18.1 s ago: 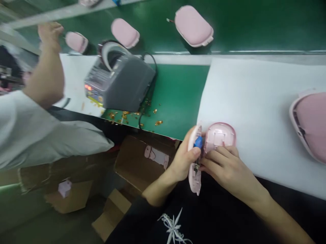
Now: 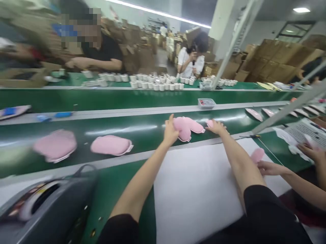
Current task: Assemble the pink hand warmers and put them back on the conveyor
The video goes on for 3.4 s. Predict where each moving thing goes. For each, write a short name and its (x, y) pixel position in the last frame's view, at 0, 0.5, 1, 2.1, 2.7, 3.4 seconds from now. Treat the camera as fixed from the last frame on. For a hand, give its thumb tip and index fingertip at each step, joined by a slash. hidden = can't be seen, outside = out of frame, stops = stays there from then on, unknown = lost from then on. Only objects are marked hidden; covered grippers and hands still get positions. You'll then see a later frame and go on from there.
pink hand warmer: (182, 129) (159, 207) (156, 234) (161, 229) (154, 241) (157, 241)
pink hand warmer: (212, 125) (211, 163) (211, 168) stops
left hand: (180, 129)/(171, 114) (149, 197)/(144, 183) outside/(144, 211) outside/(151, 219) outside/(150, 227) outside/(152, 226)
right hand: (205, 124)/(209, 120) (191, 162)/(199, 145) outside/(156, 220) (166, 195)/(160, 191) (150, 228)/(143, 228) (149, 229)/(147, 231)

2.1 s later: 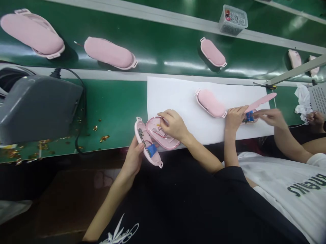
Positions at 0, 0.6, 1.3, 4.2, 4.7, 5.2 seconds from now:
pink hand warmer: (154, 138) (148, 142) (150, 143) (142, 148) (142, 147) (150, 141)
right hand: (161, 119)/(155, 116) (145, 135)/(140, 134) (144, 135)/(142, 136) (140, 126)/(129, 125) (135, 130)/(125, 127) (164, 129)/(163, 119)

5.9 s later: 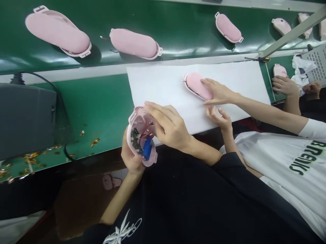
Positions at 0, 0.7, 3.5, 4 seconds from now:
pink hand warmer: (143, 136) (138, 136) (161, 148) hidden
left hand: (140, 156)/(133, 129) (148, 152)/(138, 130) (166, 162)/(163, 135) unknown
right hand: (160, 115)/(139, 108) (142, 136)/(130, 125) unknown

